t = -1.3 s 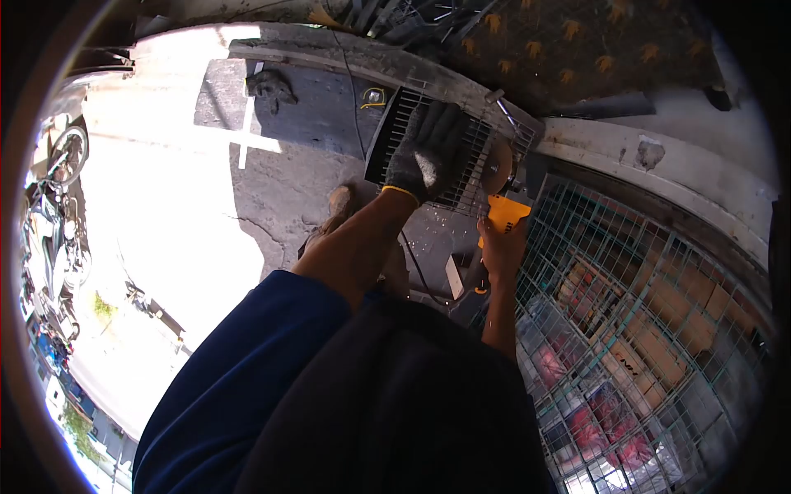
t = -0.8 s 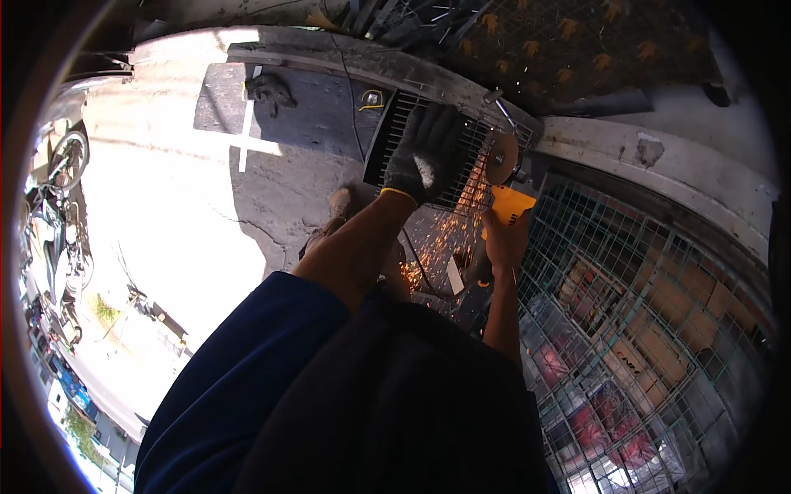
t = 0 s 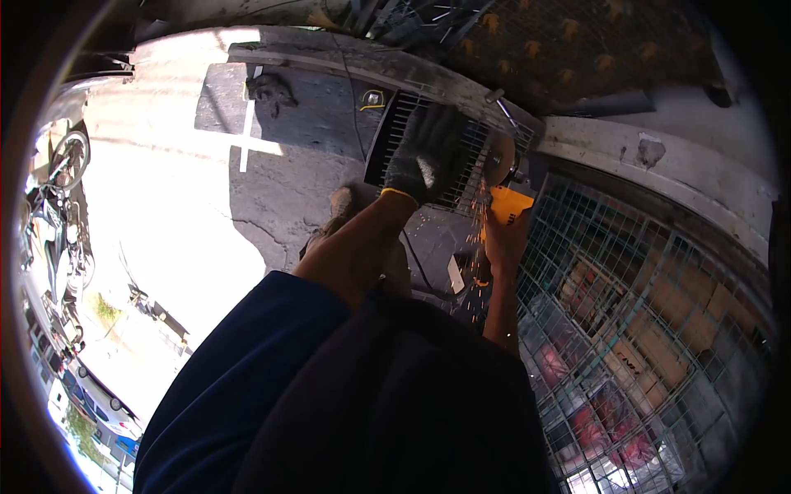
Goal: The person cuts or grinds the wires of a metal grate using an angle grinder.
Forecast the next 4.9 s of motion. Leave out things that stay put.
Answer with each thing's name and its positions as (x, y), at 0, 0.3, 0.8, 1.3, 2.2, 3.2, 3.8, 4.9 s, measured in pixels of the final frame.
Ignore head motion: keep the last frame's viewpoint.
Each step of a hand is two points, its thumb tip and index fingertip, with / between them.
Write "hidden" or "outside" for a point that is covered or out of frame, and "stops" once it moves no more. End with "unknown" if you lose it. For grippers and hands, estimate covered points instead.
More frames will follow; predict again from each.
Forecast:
yellow angle grinder: (507, 204) (506, 204) (510, 199) (508, 199) (513, 191) stops
right hand: (484, 211)/(505, 208) (484, 213)/(507, 208) (488, 208)/(507, 204) (486, 210)/(506, 205) (490, 202)/(507, 198) (489, 204)/(508, 198) (495, 197)/(512, 191) (492, 198)/(511, 193)

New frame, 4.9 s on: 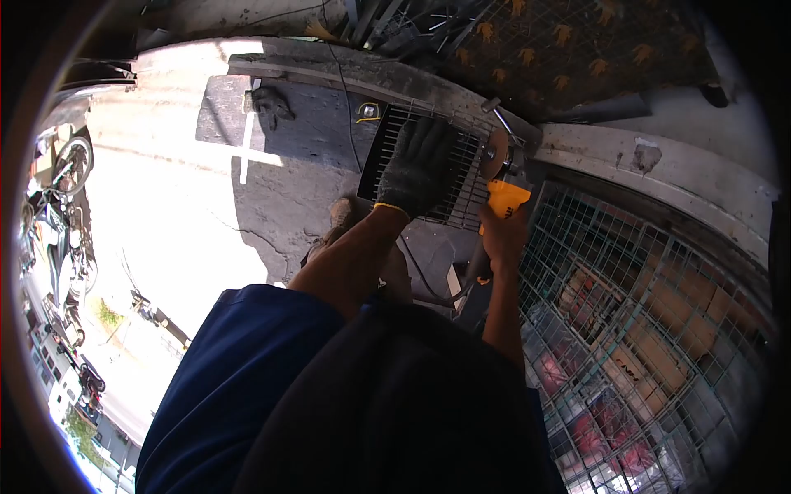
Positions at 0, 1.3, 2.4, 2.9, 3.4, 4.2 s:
yellow angle grinder: (504, 198) (507, 190) (509, 186) (543, 225) (538, 291) (507, 329)
left hand: (452, 168)/(453, 132) (452, 167)/(452, 133) (453, 167)/(453, 133) (452, 165)/(455, 132) (439, 160)/(441, 129) (467, 128)/(464, 116)
right hand: (484, 209)/(503, 204) (484, 201)/(504, 195) (488, 197)/(505, 191) (519, 228)/(532, 221) (522, 288)/(525, 285) (491, 322)/(498, 318)

